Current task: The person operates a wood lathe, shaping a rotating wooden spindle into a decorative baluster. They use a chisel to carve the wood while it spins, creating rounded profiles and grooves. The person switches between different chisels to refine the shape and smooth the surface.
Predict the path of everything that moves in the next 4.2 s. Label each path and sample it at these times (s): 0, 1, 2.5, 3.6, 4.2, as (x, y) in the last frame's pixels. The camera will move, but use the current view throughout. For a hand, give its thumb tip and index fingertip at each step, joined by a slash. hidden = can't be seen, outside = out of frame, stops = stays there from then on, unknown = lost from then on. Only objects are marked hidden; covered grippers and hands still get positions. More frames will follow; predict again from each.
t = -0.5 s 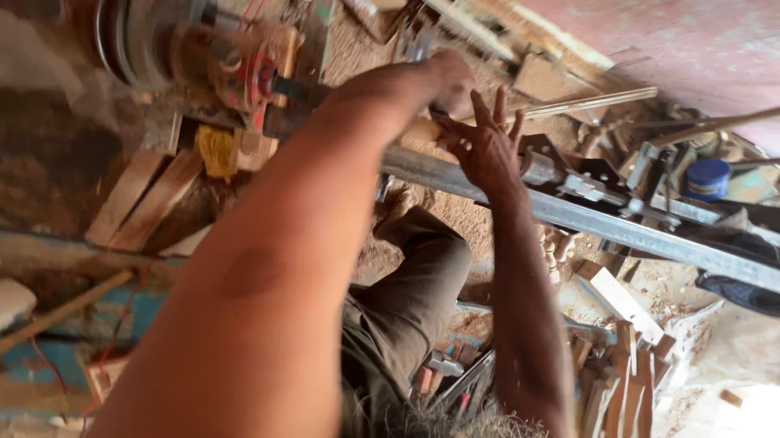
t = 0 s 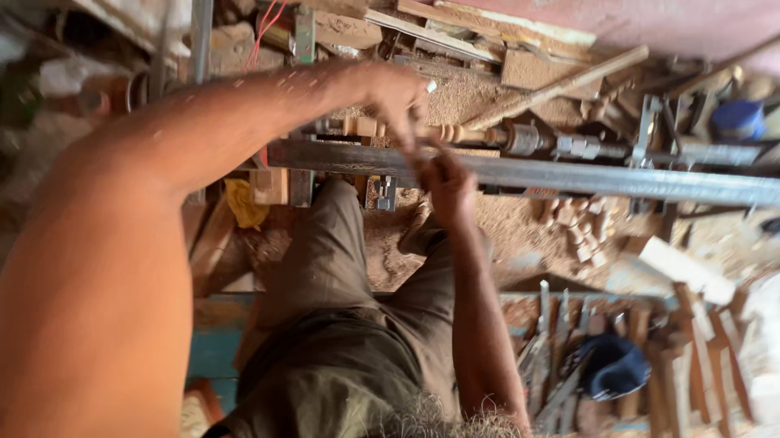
small brown strip of sandpaper: (423, 141) (422, 124) (455, 117) (468, 111) (473, 105)
left hand: (409, 149)/(395, 132) (438, 98)/(420, 103) (447, 110)/(449, 115) (455, 113)/(454, 96) (467, 104)/(455, 103)
right hand: (428, 155)/(430, 135) (427, 141)/(429, 118) (455, 146)/(459, 122) (485, 145)/(475, 110) (484, 133)/(472, 113)

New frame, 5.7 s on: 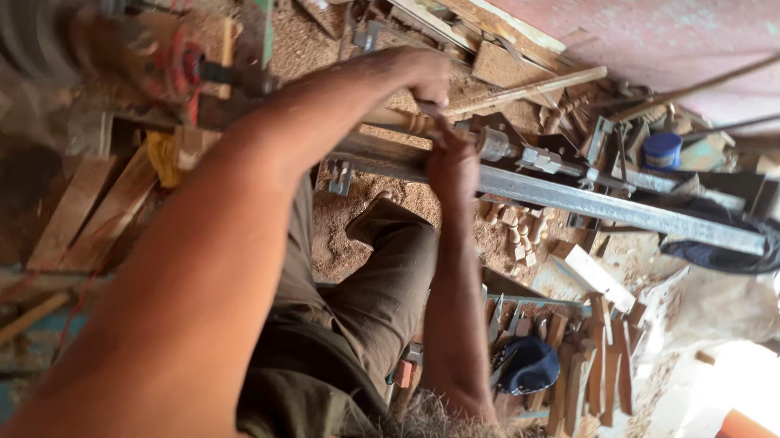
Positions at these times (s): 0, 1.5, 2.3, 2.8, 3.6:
small brown strip of sandpaper: (433, 112) (436, 107) (450, 111) (416, 106) (386, 102)
left hand: (439, 118)/(429, 104) (476, 98)/(437, 90) (469, 99)/(434, 88) (412, 93)/(409, 96) (382, 91)/(363, 103)
right hand: (441, 132)/(442, 114) (435, 130)/(436, 110) (447, 133)/(459, 106) (410, 136)/(415, 117) (385, 112)/(379, 117)

